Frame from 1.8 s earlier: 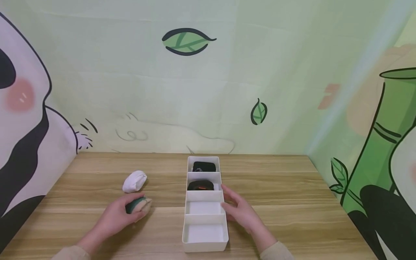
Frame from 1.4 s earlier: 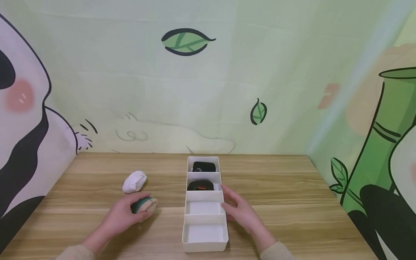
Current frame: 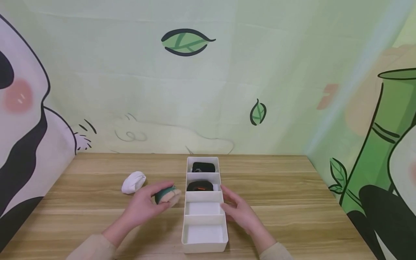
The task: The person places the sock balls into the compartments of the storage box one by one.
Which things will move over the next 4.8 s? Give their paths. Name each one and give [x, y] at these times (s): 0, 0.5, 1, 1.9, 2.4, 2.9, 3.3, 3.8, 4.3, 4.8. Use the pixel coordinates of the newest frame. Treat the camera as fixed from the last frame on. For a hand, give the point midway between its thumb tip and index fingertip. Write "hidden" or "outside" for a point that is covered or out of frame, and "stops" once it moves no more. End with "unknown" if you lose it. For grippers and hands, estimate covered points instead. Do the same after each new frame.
green and beige sock ball: [167, 196] [179, 194] [190, 195] [202, 200] [205, 201] [205, 202] [203, 203] stops
left hand: [174, 188] [185, 187] [196, 188] [206, 192] [208, 193] [208, 193] [209, 192] [207, 191] [193, 179] [176, 171]

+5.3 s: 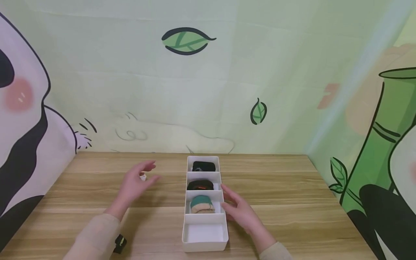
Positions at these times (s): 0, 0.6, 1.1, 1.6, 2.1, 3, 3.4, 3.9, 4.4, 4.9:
white sock ball: [142, 177] [142, 177] [142, 177] [142, 177] [142, 177] [134, 182] [134, 184] [135, 186] [141, 185] [151, 186]
left hand: [160, 166] [148, 163] [146, 164] [143, 166] [142, 168] [143, 175] [144, 178] [145, 179] [150, 179] [158, 180]

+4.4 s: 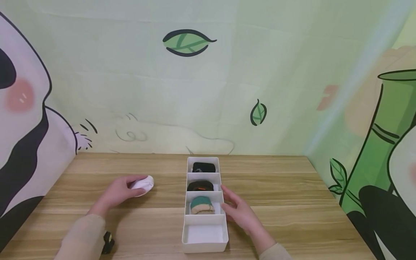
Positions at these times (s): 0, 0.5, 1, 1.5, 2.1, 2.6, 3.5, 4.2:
white sock ball: [142, 185] [152, 186] [163, 187] [171, 191] [184, 198] [196, 208] [207, 220] [209, 225]
left hand: [150, 179] [158, 181] [168, 182] [176, 186] [188, 193] [198, 202] [209, 214] [210, 218]

